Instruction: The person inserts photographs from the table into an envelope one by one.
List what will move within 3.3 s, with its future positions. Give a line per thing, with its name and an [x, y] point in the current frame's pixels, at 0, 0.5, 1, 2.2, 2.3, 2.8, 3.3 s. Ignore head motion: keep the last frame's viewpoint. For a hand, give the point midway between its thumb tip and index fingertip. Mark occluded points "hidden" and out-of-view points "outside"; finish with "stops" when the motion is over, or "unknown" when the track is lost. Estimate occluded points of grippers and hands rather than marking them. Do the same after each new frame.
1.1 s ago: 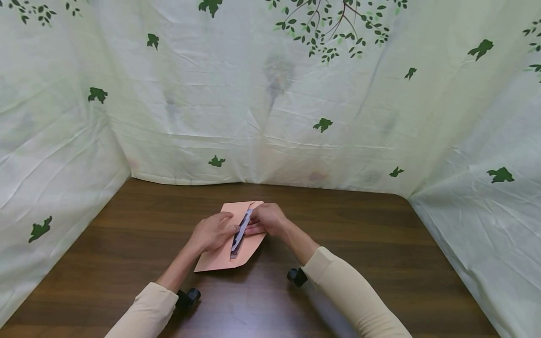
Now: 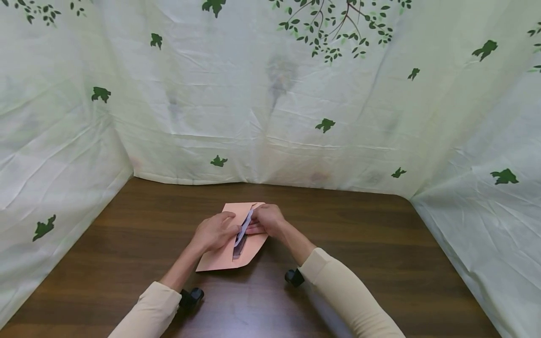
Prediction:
peach envelope: [231, 238] [231, 237] [230, 237] [234, 236] [234, 235] [235, 234] [239, 231]
right hand: [243, 214] [242, 214] [243, 213] [295, 211] [302, 212] [326, 220] [328, 227]

